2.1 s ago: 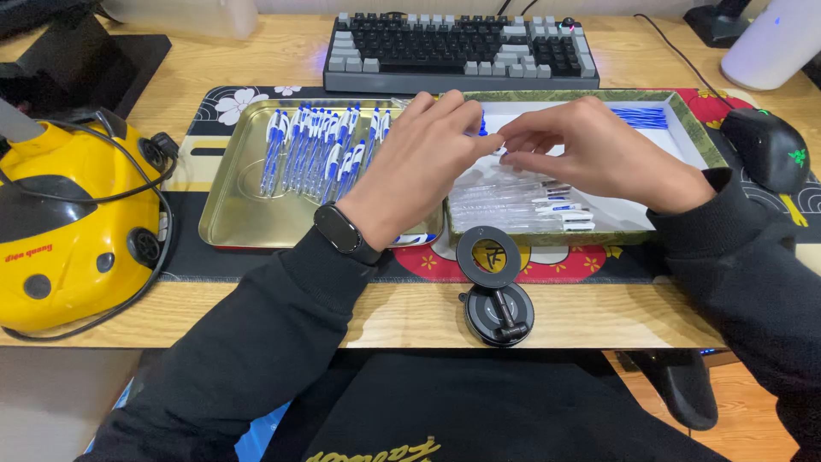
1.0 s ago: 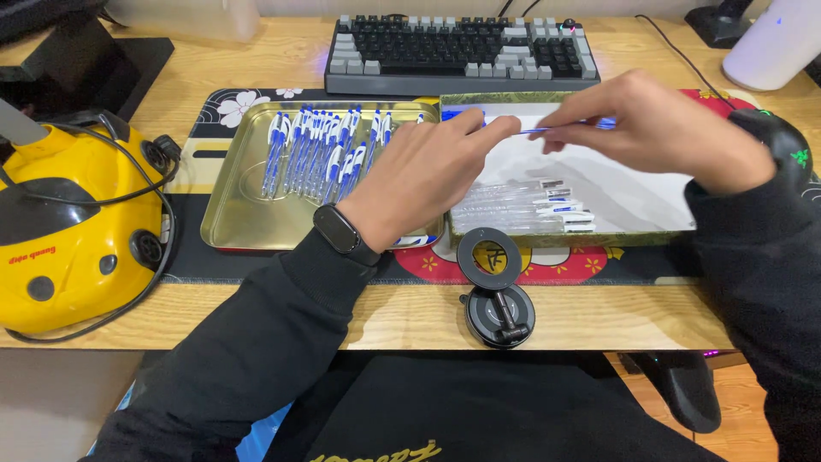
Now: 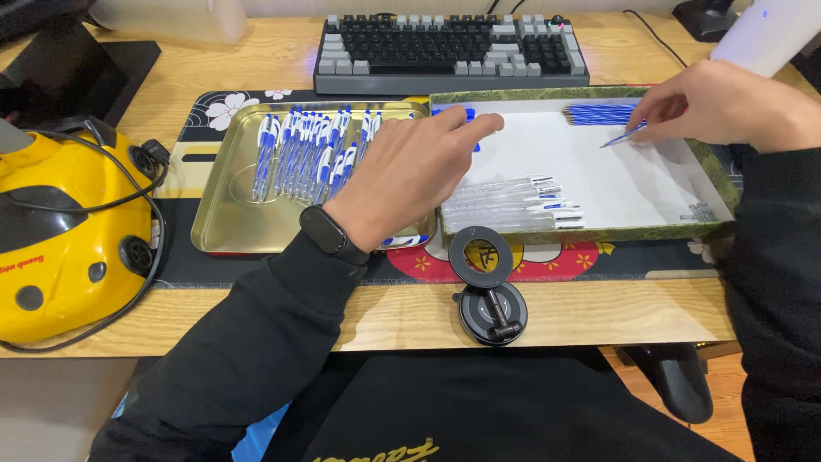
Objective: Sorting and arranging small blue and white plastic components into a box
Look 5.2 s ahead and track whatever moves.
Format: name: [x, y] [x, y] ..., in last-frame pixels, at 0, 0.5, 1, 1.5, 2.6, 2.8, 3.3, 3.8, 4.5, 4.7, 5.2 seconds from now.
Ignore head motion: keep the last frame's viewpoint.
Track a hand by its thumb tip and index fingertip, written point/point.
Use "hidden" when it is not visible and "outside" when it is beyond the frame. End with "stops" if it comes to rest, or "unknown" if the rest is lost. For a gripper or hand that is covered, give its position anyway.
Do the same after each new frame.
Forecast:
clear pen barrel with white clip: hidden hidden hidden hidden [485, 140] [490, 154] [470, 144] [526, 156] [543, 177] [553, 177] [534, 197]
thin blue ink refill: [625, 136] [604, 124] [593, 122] hidden hidden hidden hidden hidden hidden hidden hidden
left hand: [449, 141]/[490, 124] [450, 141]/[489, 122] [458, 145]/[485, 126] [458, 146]/[486, 125] [480, 154]/[482, 139] [465, 150]/[485, 150] [474, 149]/[497, 148] [522, 169]/[521, 152] [545, 190]/[546, 165] [561, 190]/[564, 170] [551, 214]/[536, 196]
right hand: [637, 137]/[638, 136] [619, 125]/[621, 124] [609, 129]/[607, 130] [614, 116]/[619, 120] [527, 144]/[516, 138] [509, 173]/[495, 154] [513, 177]/[500, 160] [675, 174]/[657, 183] [714, 217]/[687, 226] [695, 204]/[675, 213] [565, 173]/[547, 179]

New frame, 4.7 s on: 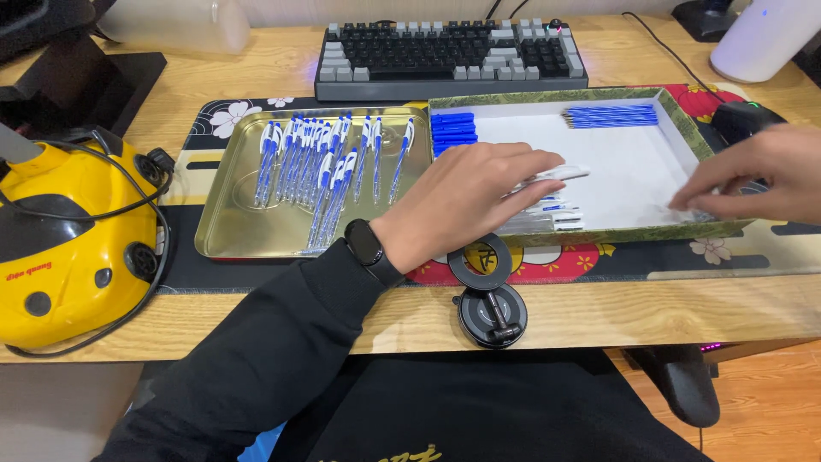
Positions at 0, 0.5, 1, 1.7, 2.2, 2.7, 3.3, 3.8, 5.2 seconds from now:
clear pen barrel with white clip: [546, 177] [529, 197] [519, 194] [510, 197] hidden hidden hidden hidden hidden
clear click pen with white clip: [402, 159] [402, 159] [402, 159] [402, 159] [402, 159] [402, 159] [406, 140] [408, 129] [467, 116]
left hand: [554, 189]/[558, 169] [546, 213]/[532, 197] [539, 211]/[527, 196] [530, 201]/[517, 198] [512, 192]/[505, 189] [495, 174]/[485, 188] [408, 119]/[398, 124] [381, 156]/[388, 163] [460, 135]/[472, 110]
right hand: [693, 203]/[674, 212] [560, 173]/[543, 180] [530, 169]/[536, 185] [515, 179]/[527, 193] [510, 180]/[514, 191] [505, 186]/[499, 190] [495, 190]/[492, 195] [499, 176]/[493, 189] [508, 157]/[478, 147]

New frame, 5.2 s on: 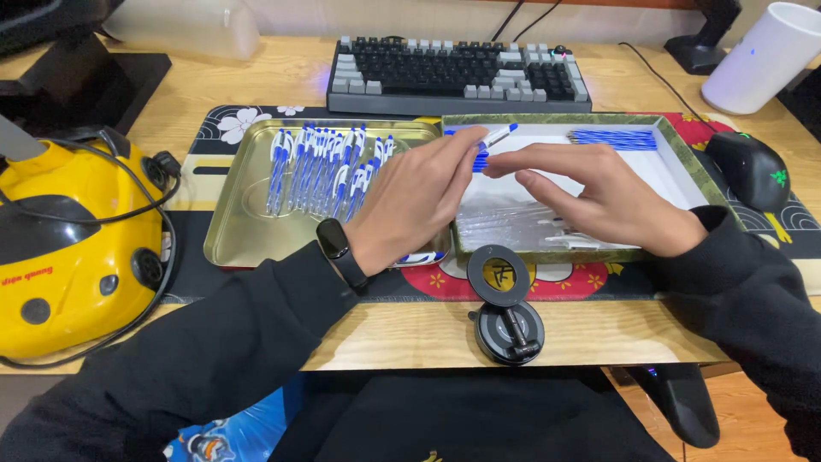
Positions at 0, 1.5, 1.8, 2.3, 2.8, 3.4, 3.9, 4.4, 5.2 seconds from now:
clear click pen with white clip: [488, 140] [475, 157] [478, 154] [493, 158] [495, 164] hidden hidden [482, 152] [467, 151]
blue plastic pen plunger: [512, 127] [505, 134] [501, 136] [506, 147] [524, 156] [520, 156] [515, 164] [533, 138] [484, 162]
left hand: [474, 157]/[484, 134] [473, 172]/[492, 141] [472, 174]/[490, 140] [475, 186]/[493, 151] [462, 173]/[499, 154] [439, 183]/[511, 144] [453, 187]/[503, 156] [463, 165]/[493, 141] [457, 159]/[485, 141]
right hand: [520, 179]/[490, 169] [514, 196]/[489, 207] [498, 194]/[483, 215] [516, 156]/[508, 223] [518, 135]/[532, 188] [522, 146]/[520, 180] [524, 156]/[523, 183] [548, 139]/[543, 144] [461, 193]/[456, 190]

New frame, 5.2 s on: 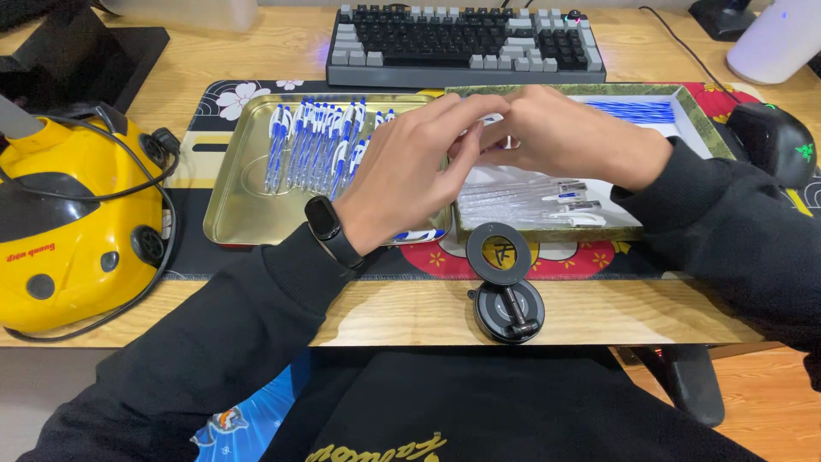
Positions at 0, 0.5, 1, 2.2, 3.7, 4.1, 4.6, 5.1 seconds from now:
clear click pen with white clip: [485, 122] [392, 40] [385, 34] [482, 154] hidden hidden hidden hidden
blue plastic pen plunger: [498, 134] [471, 147] [460, 143] hidden hidden hidden hidden hidden
left hand: [473, 130]/[503, 111] [397, 33]/outside [389, 31]/[414, 4] [462, 152]/[479, 145] [446, 130]/[478, 111] stops
right hand: [474, 167]/[468, 164] [471, 157]/[467, 147] [473, 146]/[474, 145] [492, 168]/[488, 172] [629, 133]/[636, 150] [624, 124]/[630, 137] [629, 123]/[633, 138] [646, 125]/[646, 133]

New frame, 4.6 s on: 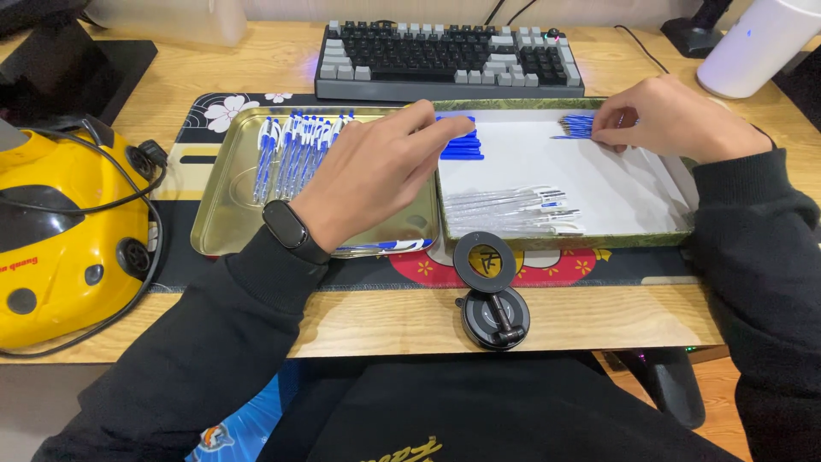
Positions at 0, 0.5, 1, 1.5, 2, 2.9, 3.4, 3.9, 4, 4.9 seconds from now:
clear click pen with white clip: hidden hidden hidden hidden hidden [456, 169] [468, 165] [479, 161] [480, 163] [491, 169]
left hand: [428, 143]/[461, 126] [426, 145]/[462, 122] [427, 147]/[463, 126] [449, 171]/[497, 150] [456, 177]/[497, 159] [455, 160]/[492, 166] [466, 167]/[488, 148] [470, 170]/[481, 149] [470, 172]/[481, 151] [478, 176]/[500, 149]
right hand: [605, 135]/[609, 149] [622, 137]/[621, 145] [612, 126]/[618, 135] [506, 180]/[491, 179] [500, 181]/[489, 185] [500, 188]/[493, 196] [627, 162]/[608, 174] [692, 213]/[665, 225] [706, 215]/[672, 228] [619, 179]/[606, 175]

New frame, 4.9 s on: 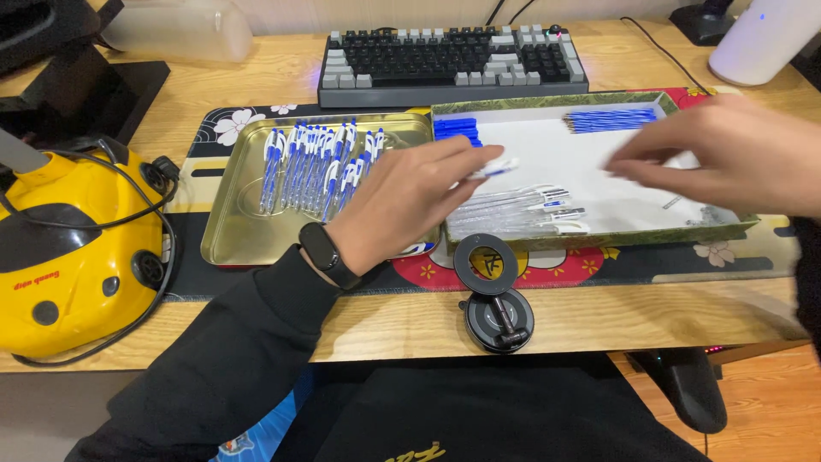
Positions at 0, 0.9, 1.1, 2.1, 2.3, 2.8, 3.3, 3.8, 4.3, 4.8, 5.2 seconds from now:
clear click pen with white clip: [488, 171] [499, 194] [494, 194] [490, 191] hidden hidden hidden hidden hidden hidden hidden
blue and white click pen: hidden [375, 141] [375, 141] hidden hidden hidden hidden [379, 135] [388, 138] [380, 124] [456, 135]
left hand: [475, 178]/[496, 151] [464, 176]/[472, 173] [459, 176]/[468, 173] [426, 144]/[440, 139] [418, 144]/[429, 134] [408, 142]/[424, 133] [403, 143]/[416, 130] [390, 167]/[374, 174] [367, 173]/[362, 182] [378, 160]/[372, 164] [449, 168]/[468, 124]
right hand: [622, 175]/[610, 172] [543, 187]/[513, 189] [526, 198]/[501, 198] [511, 198]/[483, 191] [510, 199]/[482, 192] [514, 192]/[494, 197] [516, 198]/[492, 197] [516, 197]/[489, 192] [515, 192]/[490, 193] [515, 184]/[490, 188] [496, 177]/[460, 124]

